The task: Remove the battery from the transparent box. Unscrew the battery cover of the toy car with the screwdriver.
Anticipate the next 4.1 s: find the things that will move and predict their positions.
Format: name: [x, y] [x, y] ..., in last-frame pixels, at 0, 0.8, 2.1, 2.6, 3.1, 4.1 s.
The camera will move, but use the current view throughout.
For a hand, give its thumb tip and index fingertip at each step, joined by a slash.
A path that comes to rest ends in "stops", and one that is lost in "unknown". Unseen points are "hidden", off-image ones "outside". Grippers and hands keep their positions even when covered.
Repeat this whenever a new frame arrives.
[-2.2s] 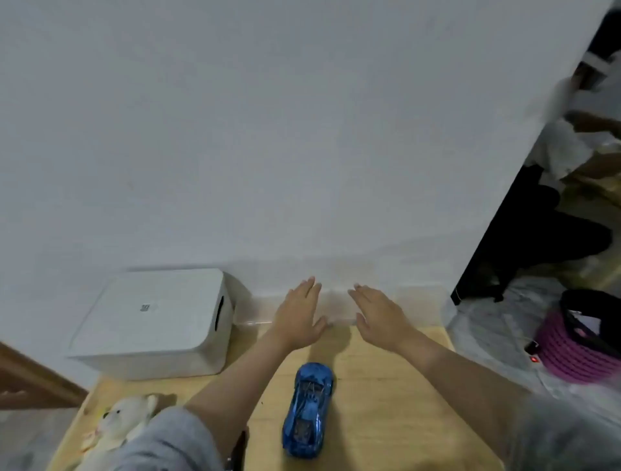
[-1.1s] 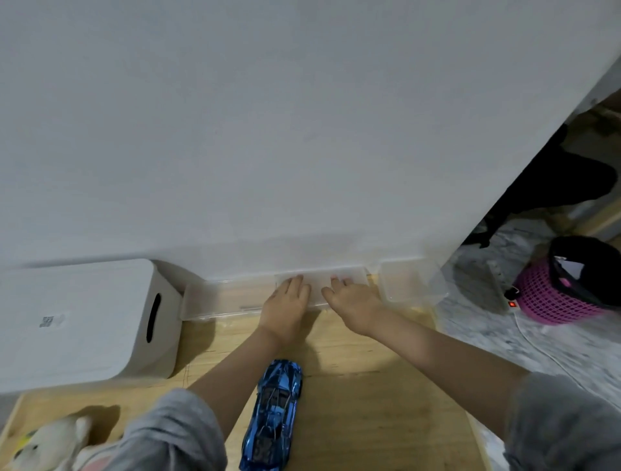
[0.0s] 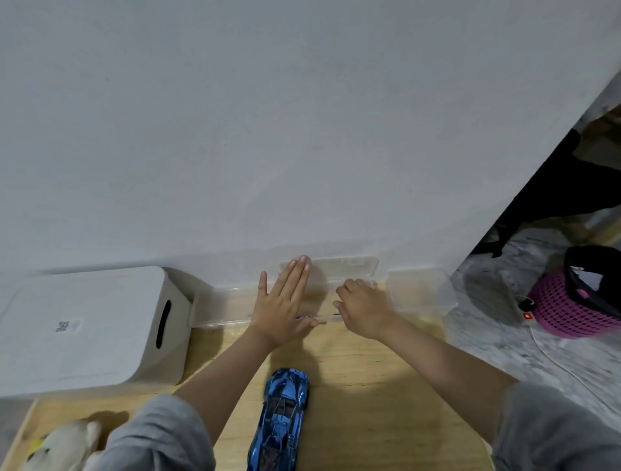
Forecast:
bunch of blue batteries: hidden [332, 309] [349, 351] [354, 354] [350, 354] [363, 354]
left hand: [320, 321]/[300, 266] [311, 320]/[300, 265] [306, 328]/[301, 269] [305, 329]/[300, 271] [305, 330]/[300, 271] [285, 345]/[305, 315]
right hand: [336, 302]/[341, 297] [322, 304]/[338, 316] [355, 353]/[359, 341] [352, 365]/[359, 350] [341, 364]/[346, 342] [362, 325]/[347, 308]

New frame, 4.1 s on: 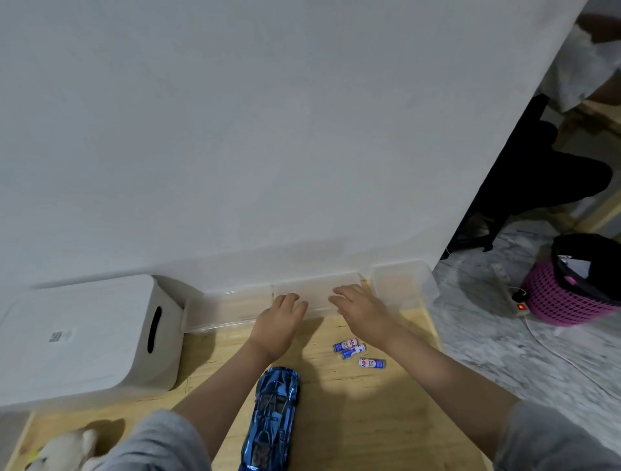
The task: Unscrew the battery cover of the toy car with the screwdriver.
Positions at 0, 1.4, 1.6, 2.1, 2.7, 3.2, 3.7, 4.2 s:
left hand: [275, 344]/[294, 314] [201, 325]/[209, 293] [202, 346]/[215, 314] [207, 366]/[218, 314] [195, 335]/[206, 289] [223, 343]/[206, 286] [213, 339]/[200, 284] [212, 337]/[196, 276]
right hand: [349, 320]/[334, 305] [263, 321]/[240, 297] [267, 314]/[244, 299] [265, 315]/[246, 305] [242, 307]/[235, 290] [234, 284]/[242, 277] [249, 312]/[246, 310] [252, 309]/[250, 314]

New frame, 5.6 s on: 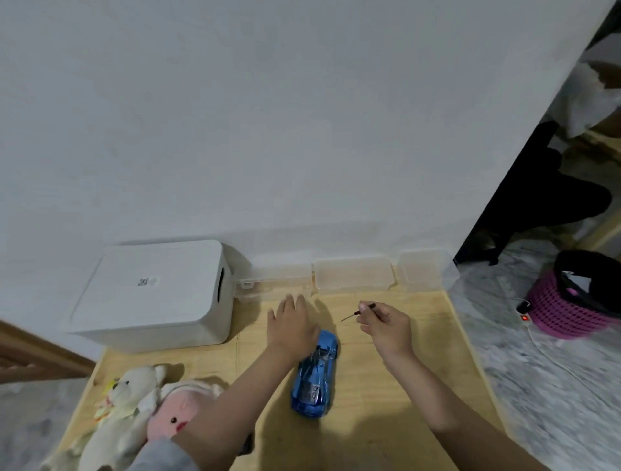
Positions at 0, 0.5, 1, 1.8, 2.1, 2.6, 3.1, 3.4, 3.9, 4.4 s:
blue toy car: [315, 375] [318, 372] [344, 356] [375, 317] [376, 313] [373, 308] [372, 315] [375, 317] [388, 318] [387, 315]
small black screwdriver: [360, 312] [382, 335] [399, 324] [409, 294] [414, 290] [413, 288] [417, 288] [419, 288] stops
left hand: [317, 322]/[298, 290] [327, 368]/[329, 329] [359, 344]/[343, 306] [377, 304]/[350, 275] [374, 295]/[364, 270] [374, 293]/[372, 283] [403, 331]/[363, 295] [400, 326]/[360, 301] [410, 332]/[376, 301] [407, 328]/[379, 297]
right hand: [361, 306]/[358, 307] [379, 330]/[382, 338] [399, 317]/[396, 323] [413, 287]/[410, 294] [416, 281]/[412, 288] [417, 277]/[412, 288] [421, 279]/[417, 288] [423, 276]/[420, 289] [427, 277]/[421, 281] [431, 277]/[422, 281]

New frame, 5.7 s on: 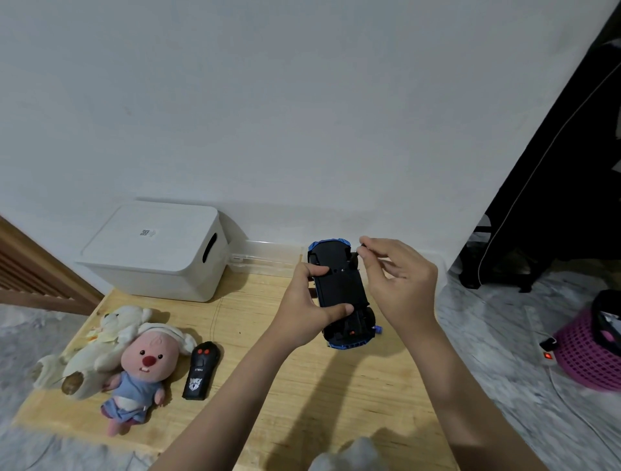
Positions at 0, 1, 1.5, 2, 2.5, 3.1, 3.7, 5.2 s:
blue toy car: [341, 293] [332, 293] [334, 292] [336, 291] [336, 293] [333, 293] [328, 307] [292, 367]
small black screwdriver: [356, 253] [348, 261] [353, 256] [354, 254] [352, 254] [352, 255] [373, 269] hidden
black battery cover: [341, 288] [331, 294] [340, 290] [345, 289] [346, 291] [339, 290] [329, 301] [248, 360]
left hand: [351, 308]/[328, 272] [343, 306]/[318, 273] [345, 304]/[320, 272] [343, 300]/[323, 271] [343, 302]/[322, 273] [340, 302]/[320, 272] [332, 315]/[313, 287] [292, 382]/[285, 350]
right hand: [364, 249]/[363, 241] [358, 253]/[363, 242] [359, 250]/[368, 240] [356, 255]/[365, 239] [357, 255]/[359, 240] [358, 252]/[365, 239] [383, 265]/[397, 268] [312, 356]/[317, 339]

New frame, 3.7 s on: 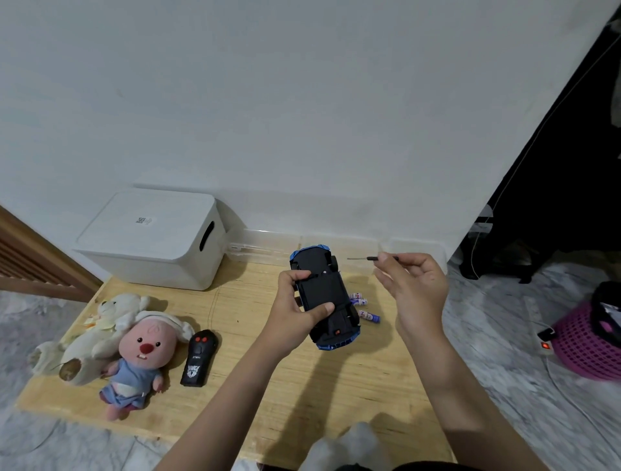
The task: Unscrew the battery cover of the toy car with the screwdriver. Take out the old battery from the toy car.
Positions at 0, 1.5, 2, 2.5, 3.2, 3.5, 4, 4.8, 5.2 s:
blue toy car: [325, 296] [289, 356] [287, 365] [286, 376] [292, 362] [292, 365] [293, 363] [285, 344] [286, 344]
small black screwdriver: [372, 258] hidden hidden hidden [354, 353] [354, 353] [354, 353] hidden hidden
black battery cover: [324, 290] [255, 350] [244, 363] [265, 362] [344, 397] [349, 401] [319, 413] stops
blue and white AA battery: hidden hidden hidden [280, 365] [295, 350] [295, 353] [296, 351] [285, 334] [282, 334]
blue and white AA battery: hidden hidden hidden [284, 376] [293, 359] [294, 363] [293, 361] [284, 344] [283, 345]
blue and white AA battery: hidden hidden hidden [288, 387] [295, 369] [293, 372] [292, 370] [285, 354] [284, 355]
left hand: [330, 305]/[310, 276] [289, 370]/[282, 339] [287, 380]/[287, 339] [288, 385]/[291, 341] [293, 361]/[302, 338] [295, 381]/[302, 341] [288, 387]/[302, 342] [294, 388]/[292, 324] [295, 388]/[292, 324]
right hand: [382, 255]/[396, 257] [309, 344]/[315, 328] [303, 350]/[301, 345] [322, 356]/[320, 350] [386, 391]/[383, 386] [389, 397]/[386, 394] [351, 369]/[348, 365] [301, 335]/[304, 331] [286, 325]/[295, 332]

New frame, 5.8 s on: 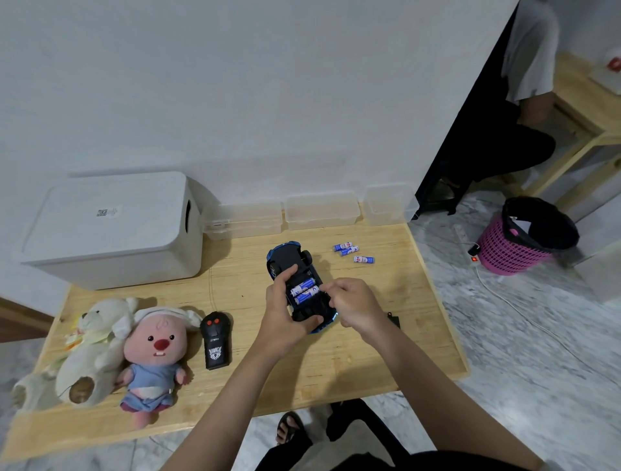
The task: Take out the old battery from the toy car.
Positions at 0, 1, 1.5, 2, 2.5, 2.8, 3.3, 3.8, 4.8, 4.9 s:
blue toy car: [302, 286] [302, 283] [304, 294] [304, 303] [306, 307] [306, 308] [298, 293] [303, 301] stops
blue and white AA battery: hidden [349, 281] [337, 281] hidden hidden hidden [338, 255] [354, 293] [392, 241] [400, 232]
blue and white AA battery: [303, 286] [304, 283] [304, 292] [309, 301] [311, 305] [309, 302] [317, 270] [344, 299] [396, 232] [404, 224]
blue and white AA battery: [308, 294] [336, 272] hidden hidden hidden hidden hidden [353, 282] [396, 226] [405, 218]
left hand: [321, 321]/[298, 266] [321, 316]/[300, 265] [306, 325]/[307, 273] [302, 332]/[306, 279] [303, 336]/[309, 286] [304, 337]/[309, 287] [299, 321]/[293, 269] [309, 327]/[299, 277] [357, 233]/[337, 204] [367, 222]/[351, 194]
right hand: [331, 284]/[318, 292] [335, 264]/[333, 261] [314, 303]/[304, 288] [322, 308]/[297, 296] [327, 310]/[303, 298] [317, 306]/[298, 296] [315, 269]/[322, 262] [345, 275]/[335, 268] [402, 211]/[386, 217] [409, 205]/[400, 213]

